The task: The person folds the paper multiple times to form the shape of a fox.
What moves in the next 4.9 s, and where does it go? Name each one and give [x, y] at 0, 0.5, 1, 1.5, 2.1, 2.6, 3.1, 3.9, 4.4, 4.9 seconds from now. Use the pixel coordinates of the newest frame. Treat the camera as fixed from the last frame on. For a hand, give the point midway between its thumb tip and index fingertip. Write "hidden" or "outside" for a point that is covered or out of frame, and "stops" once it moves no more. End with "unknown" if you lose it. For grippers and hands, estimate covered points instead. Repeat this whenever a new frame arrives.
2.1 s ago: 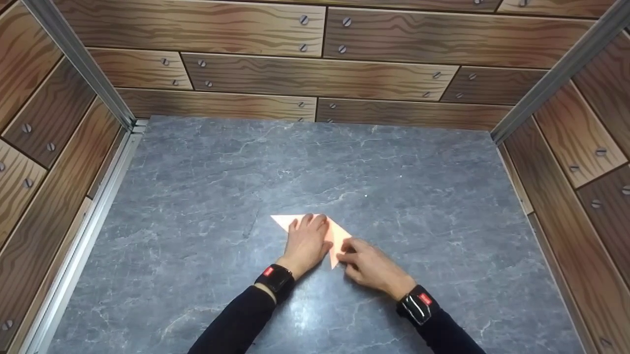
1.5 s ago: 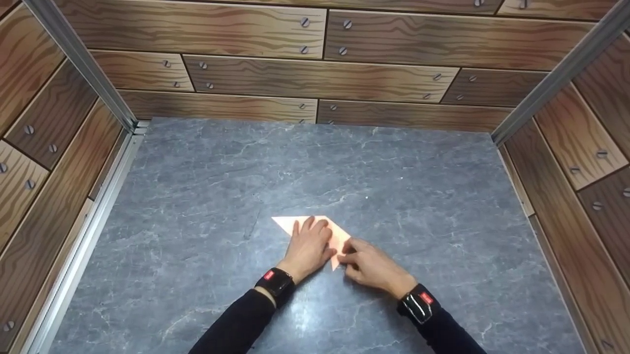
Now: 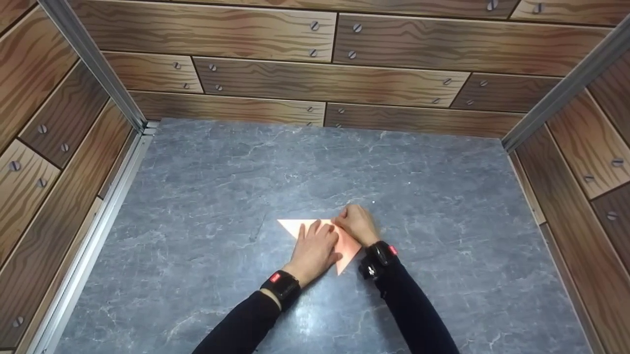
left hand: [346, 251] [346, 251] [346, 252] [347, 250] [346, 252] [347, 251] [346, 250] [349, 247] [351, 244] [330, 236]
right hand: [346, 226] [351, 228] [371, 245] [372, 246] [354, 232] [348, 226] [365, 240] [360, 243] [354, 239] [354, 239]

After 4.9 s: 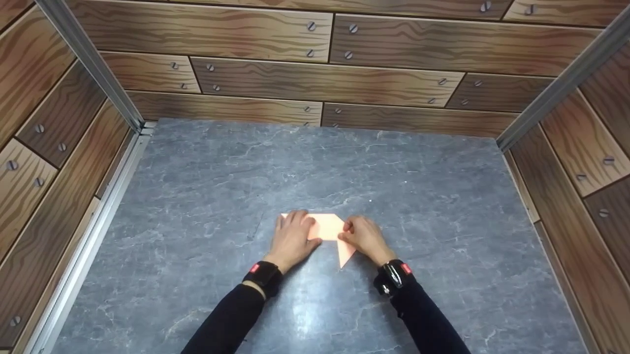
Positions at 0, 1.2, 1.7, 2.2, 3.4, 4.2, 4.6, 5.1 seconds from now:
orange origami paper: [326, 228] [324, 228] [324, 229] [324, 227] [334, 233] stops
left hand: [327, 234] [308, 224] [311, 222] [313, 217] [335, 244] [342, 251] [344, 255] [341, 263]

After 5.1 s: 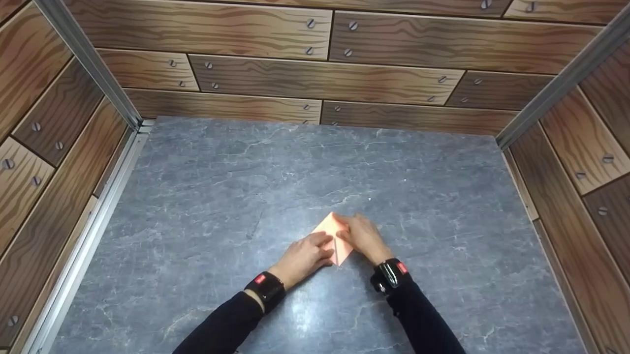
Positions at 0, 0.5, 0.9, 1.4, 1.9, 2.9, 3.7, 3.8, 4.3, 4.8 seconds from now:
left hand: [341, 262] [339, 262] [340, 262] [340, 260] [322, 236] [324, 233] [324, 228] [324, 227] [331, 219] [333, 217]
right hand: [345, 227] [349, 236] [349, 238] stops

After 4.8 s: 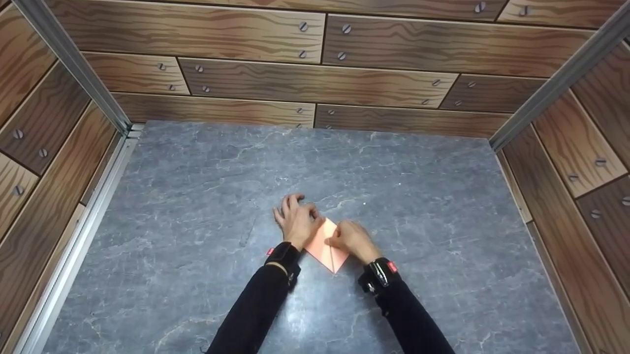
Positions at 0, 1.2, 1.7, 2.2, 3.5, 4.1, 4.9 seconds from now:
left hand: [328, 223] [311, 245] [316, 238] [326, 225] [310, 242] stops
right hand: [341, 246] [340, 246] [340, 246] [341, 246] [340, 245] [351, 233] [352, 238]

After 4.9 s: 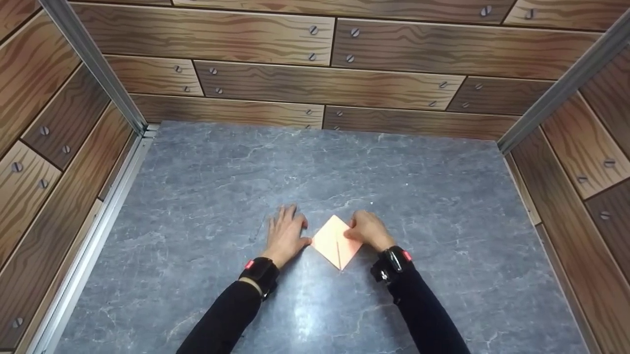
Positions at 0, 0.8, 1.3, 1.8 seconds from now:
orange origami paper: [337, 242] [337, 211] [336, 199] [335, 222]
left hand: [319, 238] [304, 216] [299, 215] [295, 215]
right hand: [359, 236] [364, 211] [368, 205] [359, 233]

